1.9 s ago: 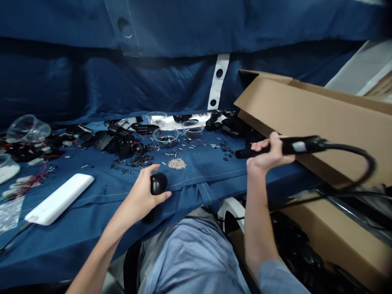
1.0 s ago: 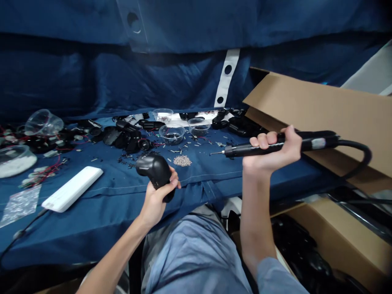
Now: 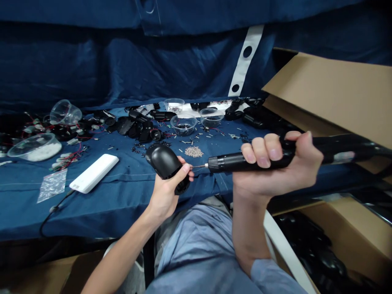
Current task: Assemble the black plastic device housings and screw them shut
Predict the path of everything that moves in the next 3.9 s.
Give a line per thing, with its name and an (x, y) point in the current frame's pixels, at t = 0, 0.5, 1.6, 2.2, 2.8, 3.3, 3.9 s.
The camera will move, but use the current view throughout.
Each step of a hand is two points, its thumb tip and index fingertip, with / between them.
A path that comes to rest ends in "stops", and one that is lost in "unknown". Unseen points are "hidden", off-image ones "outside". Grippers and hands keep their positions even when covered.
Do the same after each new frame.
black corded electric screwdriver: (291, 155) (287, 158) (288, 161) (290, 167) (300, 167) (326, 206) (290, 134)
closed black plastic device housing: (167, 166) (172, 168) (171, 166) (169, 165) (179, 166) (189, 179) (192, 172)
left hand: (192, 166)/(184, 161) (191, 164)/(183, 160) (190, 163)/(183, 159) (197, 173)/(185, 156) (200, 194)/(201, 163) (217, 204)/(217, 180) (214, 181)/(212, 176)
right hand: (307, 132)/(291, 141) (301, 137)/(287, 148) (299, 140)/(283, 153) (300, 147)/(285, 166) (293, 149)/(285, 172) (344, 199)/(323, 208) (289, 121)/(290, 129)

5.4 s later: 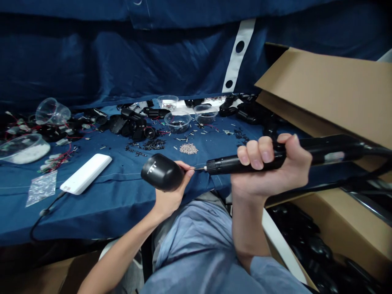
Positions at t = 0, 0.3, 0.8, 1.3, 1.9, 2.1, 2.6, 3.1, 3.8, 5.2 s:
black corded electric screwdriver: (282, 157) (278, 154) (285, 156) (285, 157) (287, 156) (292, 160) (283, 162) (286, 163) (284, 164) (242, 115)
closed black plastic device housing: (164, 173) (172, 190) (162, 166) (163, 167) (171, 164) (176, 166) (174, 165) (177, 164) (177, 166) (165, 163)
left hand: (195, 170)/(189, 169) (193, 174)/(192, 172) (194, 170)/(188, 163) (192, 168)/(187, 165) (201, 180)/(194, 170) (202, 185)/(190, 160) (196, 188)/(188, 159) (197, 191)/(191, 160) (196, 192)/(191, 160) (185, 165)/(177, 155)
right hand: (293, 137)/(282, 150) (291, 133)/(277, 148) (301, 133)/(287, 145) (299, 136)/(286, 152) (295, 136)/(284, 151) (300, 140)/(290, 152) (290, 140)/(279, 156) (296, 142)/(285, 154) (298, 144)/(286, 154) (235, 101)/(236, 110)

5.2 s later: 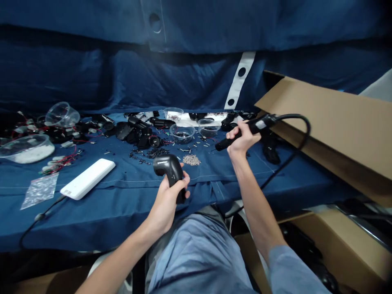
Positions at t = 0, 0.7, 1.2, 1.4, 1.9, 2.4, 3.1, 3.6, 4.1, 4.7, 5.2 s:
black corded electric screwdriver: (246, 132) (236, 134) (277, 160) (271, 159) (268, 161) (267, 168) (276, 177) (283, 178) (291, 180) (274, 174) (285, 179)
left hand: (191, 176)/(183, 165) (192, 175)/(187, 166) (197, 176)/(191, 165) (195, 174)/(190, 167) (193, 173)/(187, 168) (192, 172)/(185, 168) (201, 192)/(182, 156) (197, 186)/(185, 162) (196, 180)/(187, 167) (200, 187)/(191, 176) (201, 198)/(187, 171)
right hand: (240, 119)/(241, 127) (235, 118)/(237, 126) (278, 144)/(273, 157) (272, 144)/(266, 153) (271, 145)/(264, 155) (271, 153)/(266, 161) (276, 159)/(273, 169) (288, 159)/(282, 171) (298, 160)/(295, 173) (285, 157)/(282, 168) (287, 159)/(288, 170)

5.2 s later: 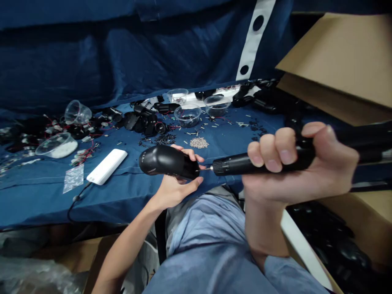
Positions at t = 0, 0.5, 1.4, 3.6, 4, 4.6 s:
black corded electric screwdriver: (306, 154) (289, 151) (273, 153) (270, 147) stops
open black plastic housing shell: (293, 122) (293, 122) (293, 122) (296, 111) (217, 134) (174, 157)
left hand: (204, 180)/(188, 154) (201, 180)/(181, 152) (198, 181)/(180, 150) unknown
right hand: (307, 127)/(307, 141) (281, 127)/(280, 146) (262, 133)/(262, 150) (284, 118)/(305, 113) (214, 139)/(223, 136) (169, 174)/(165, 161)

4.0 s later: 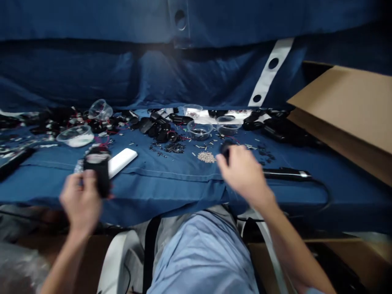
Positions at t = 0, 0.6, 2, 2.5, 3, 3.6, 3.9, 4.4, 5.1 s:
open black plastic housing shell: (227, 152) (186, 166) (196, 171) (196, 171) (195, 172) (195, 171) (194, 169) (194, 154) (185, 157)
black cover plate with motor and red wires: hidden (154, 186) (175, 190) (174, 194) (174, 194) (174, 194) (174, 194) (184, 191) (190, 191)
right hand: (224, 156)/(232, 155) (178, 181)/(176, 168) (202, 164)/(200, 160) (202, 164)/(200, 165) (199, 166)/(196, 166) (195, 165)/(197, 165) (195, 163)/(199, 160) (195, 154)/(195, 155) (192, 128)/(193, 126)

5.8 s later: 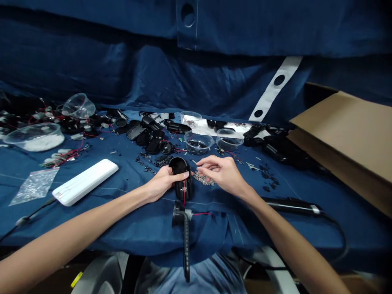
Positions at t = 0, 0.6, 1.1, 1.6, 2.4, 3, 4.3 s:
open black plastic housing shell: (181, 178) (182, 179) (181, 178) (182, 179) (180, 178) (178, 185) (183, 173)
black cover plate with motor and red wires: (185, 232) (185, 232) (185, 232) (185, 232) (185, 232) (170, 245) (177, 223)
left hand: (192, 175)/(191, 173) (193, 178)/(189, 173) (191, 175)/(189, 173) (190, 175)/(189, 174) (190, 175)/(186, 170) (190, 181)/(191, 173) (187, 181)/(183, 161)
right hand: (198, 169)/(196, 166) (192, 177)/(194, 174) (192, 175)/(193, 169) (190, 174)/(193, 167) (188, 175)/(192, 169) (185, 180)/(183, 164) (188, 185)/(194, 176)

